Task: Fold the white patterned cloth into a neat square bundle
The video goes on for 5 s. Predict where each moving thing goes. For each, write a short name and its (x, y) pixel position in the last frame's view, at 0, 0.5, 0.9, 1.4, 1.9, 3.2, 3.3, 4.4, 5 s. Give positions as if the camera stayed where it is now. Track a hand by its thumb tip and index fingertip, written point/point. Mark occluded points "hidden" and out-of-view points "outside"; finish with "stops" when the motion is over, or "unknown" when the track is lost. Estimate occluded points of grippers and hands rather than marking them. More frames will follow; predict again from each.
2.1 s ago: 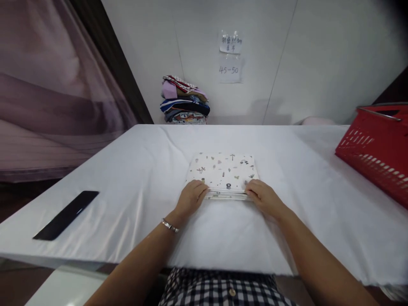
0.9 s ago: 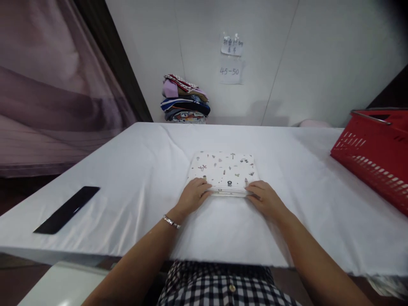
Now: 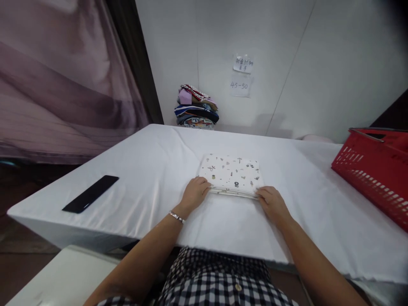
left hand: (210, 188)/(212, 187) (203, 188)/(205, 187) (194, 184)/(196, 184) (195, 185)/(197, 182) (217, 181)/(219, 176) (212, 180)/(216, 179) (210, 179)/(215, 177) (200, 179)/(206, 174) (200, 179)/(206, 175)
right hand: (260, 197)/(255, 195) (233, 195)/(227, 185) (231, 199)/(225, 188) (217, 201)/(211, 188) (233, 200)/(230, 186) (262, 191)/(265, 195) (262, 190)/(264, 194) (256, 168)/(257, 172) (256, 164)/(256, 167)

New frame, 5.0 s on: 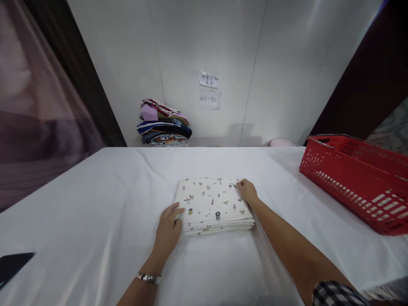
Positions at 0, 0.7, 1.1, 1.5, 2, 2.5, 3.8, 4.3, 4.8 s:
folded white patterned cloth: (212, 203) (212, 203) (213, 203) (212, 202) (203, 207) (205, 210) stops
left hand: (177, 220)/(184, 211) (177, 220)/(183, 211) (175, 220)/(178, 206) (177, 214)/(173, 207) (163, 224)/(158, 215) (227, 227)/(228, 225) (240, 223)/(243, 224) (240, 225)/(242, 223) (238, 223)/(241, 223)
right hand: (239, 183)/(239, 186) (236, 178)/(237, 182) (237, 183)/(240, 179) (243, 211)/(248, 198) (239, 214)/(240, 202) (246, 221)/(246, 225) (246, 223)/(249, 227) (247, 222)/(248, 225) (245, 227)/(249, 232)

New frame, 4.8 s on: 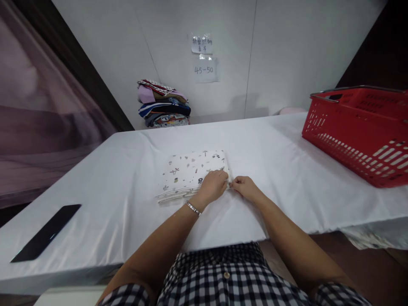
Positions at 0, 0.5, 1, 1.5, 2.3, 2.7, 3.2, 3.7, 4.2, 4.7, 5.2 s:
left hand: (224, 182)/(227, 182) (227, 185)/(227, 183) (223, 182)/(225, 180) (224, 184)/(227, 183) (223, 183)/(226, 181) (224, 185)/(227, 183) (224, 187)/(228, 186) (226, 189)/(228, 188) (215, 193)/(219, 189) (186, 190)/(189, 190) (186, 191)/(189, 192)
right hand: (230, 184)/(234, 188) (231, 183)/(234, 187) (231, 183)/(235, 189) (231, 185)/(234, 188) (229, 184)/(232, 189) (230, 186)/(233, 188) (232, 188)/(234, 189) (234, 183)/(228, 180) (230, 190)/(224, 187) stops

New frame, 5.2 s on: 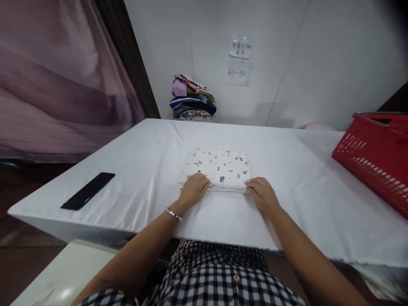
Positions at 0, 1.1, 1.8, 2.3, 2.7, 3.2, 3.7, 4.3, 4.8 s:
left hand: (209, 183)/(210, 185) (211, 185)/(212, 185) (184, 185)/(188, 181) (183, 186)/(187, 185) (188, 185)/(191, 183) (188, 187)/(191, 186) (207, 187)/(212, 177) (212, 173)/(213, 166) unknown
right hand: (250, 187)/(245, 187) (247, 188)/(242, 188) (247, 190)/(243, 187) (248, 192)/(244, 188) (248, 192)/(244, 187) (248, 192)/(244, 186) (242, 191)/(236, 182) (230, 188)/(223, 178) (227, 169)/(233, 160)

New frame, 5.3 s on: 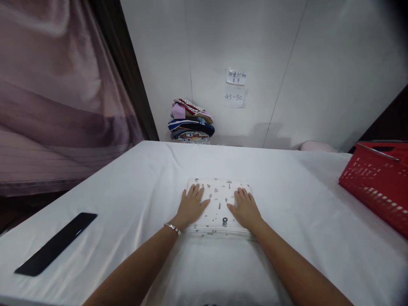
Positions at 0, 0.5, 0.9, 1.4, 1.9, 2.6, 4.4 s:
folded white patterned cloth: (219, 205) (219, 205) (220, 205) (219, 204) (219, 204) (223, 206) (239, 191)
left hand: (208, 199)/(204, 187) (208, 200)/(205, 188) (208, 200)/(205, 188) (208, 199)/(204, 187) (207, 199)/(204, 188) (234, 193)/(229, 181) (229, 205)/(220, 199)
right hand: (229, 204)/(235, 192) (230, 191)/(237, 181) unknown

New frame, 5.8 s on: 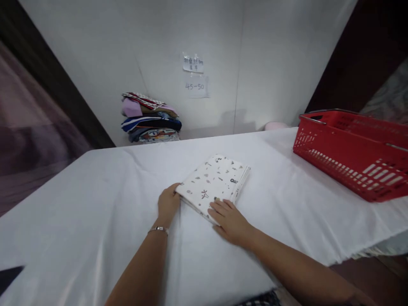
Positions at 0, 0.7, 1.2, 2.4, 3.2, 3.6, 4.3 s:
left hand: (177, 192)/(182, 184) (192, 194)/(193, 186) (232, 204)/(230, 198) (236, 189)/(236, 194) (238, 188)/(236, 189) (241, 179)/(240, 180) (241, 179)/(241, 180)
right hand: (215, 227)/(207, 212) (244, 185)/(241, 183) (239, 189)/(241, 192) (239, 189)/(241, 193) (241, 180)/(243, 184) stops

